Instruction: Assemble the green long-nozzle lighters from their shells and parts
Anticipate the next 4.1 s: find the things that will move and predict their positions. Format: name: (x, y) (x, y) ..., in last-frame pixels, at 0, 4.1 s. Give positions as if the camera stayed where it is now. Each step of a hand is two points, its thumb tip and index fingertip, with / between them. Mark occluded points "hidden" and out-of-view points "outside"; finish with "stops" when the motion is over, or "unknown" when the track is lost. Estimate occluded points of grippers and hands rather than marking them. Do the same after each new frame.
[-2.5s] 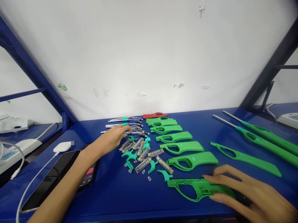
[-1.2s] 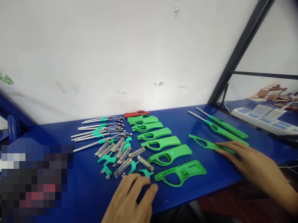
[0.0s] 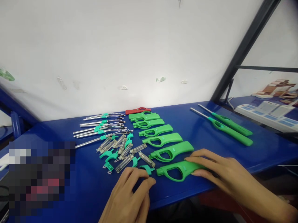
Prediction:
green lower shell half: (183, 173) (187, 125)
green upper shell half: (183, 168) (188, 123)
right hand: (194, 171)/(184, 162) (197, 121)/(195, 122)

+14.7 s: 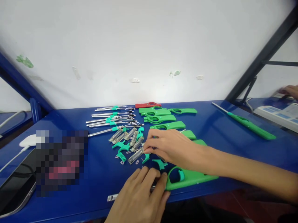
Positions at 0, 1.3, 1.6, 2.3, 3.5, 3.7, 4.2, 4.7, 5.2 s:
green lower shell half: (191, 179) (208, 202) (205, 191) (198, 185) (201, 180) (201, 181) (199, 182) stops
green upper shell half: (191, 177) (209, 197) (206, 187) (199, 179) (230, 141) (238, 144) stops
metal nozzle with teal collar and wires: (135, 193) hidden hidden (147, 184) stops
teal trigger: (181, 175) (199, 196) (196, 186) (190, 182) (189, 181) stops
clear fuel tank: hidden hidden hidden hidden (209, 173) (209, 173) (204, 174) stops
right hand: (147, 150)/(149, 153) (227, 189)/(205, 184) (212, 194)/(196, 172) (189, 202)/(182, 173) (222, 142)/(220, 134) (226, 164)/(215, 159) (216, 178)/(202, 171) stops

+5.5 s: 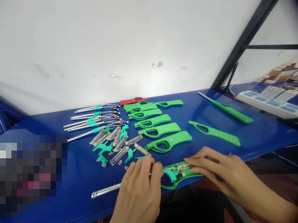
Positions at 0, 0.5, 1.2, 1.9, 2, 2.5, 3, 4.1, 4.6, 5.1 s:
green lower shell half: (180, 175) (180, 175) (179, 174) (179, 173) (179, 173) (179, 176) (180, 173) (172, 178) (175, 174) (176, 174)
metal nozzle with teal collar and wires: (121, 186) (145, 175) (145, 175) (145, 175) (145, 175) (122, 190) (118, 194) (123, 191) (124, 190) (119, 190)
teal trigger: (170, 175) (170, 175) (148, 166) (110, 170) stops
clear fuel tank: (185, 166) (186, 166) (186, 166) (186, 165) (186, 165) (184, 166) (182, 166) (153, 167) (156, 162) (156, 162)
left hand: (151, 172)/(160, 168) (158, 175)/(162, 168) (136, 171)/(143, 171) unknown
right hand: (196, 168)/(185, 162) (196, 168)/(185, 162) (196, 169)/(185, 163) (199, 168)/(184, 161) (200, 167)/(185, 161) (204, 163)/(189, 158) (199, 169)/(185, 162) (163, 170)/(158, 167) (182, 174)/(176, 163) (186, 174)/(177, 165)

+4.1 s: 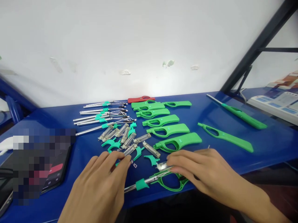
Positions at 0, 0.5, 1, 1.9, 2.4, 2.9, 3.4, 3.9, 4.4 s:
green lower shell half: (182, 178) (183, 175) (184, 175) (183, 175) (188, 166) (193, 157) (205, 154) stops
metal nozzle with teal collar and wires: (132, 188) (133, 186) (131, 185) (122, 182) (80, 135) (84, 134) (88, 132) stops
clear fuel tank: (165, 165) (168, 161) (168, 161) (168, 161) (168, 161) (168, 161) (168, 161) (157, 156) (154, 158)
left hand: (117, 169)/(131, 158) (136, 182)/(149, 180) unknown
right hand: (174, 170)/(168, 166) (193, 175)/(185, 163) (196, 176)/(185, 166) (196, 177)/(184, 162) unknown

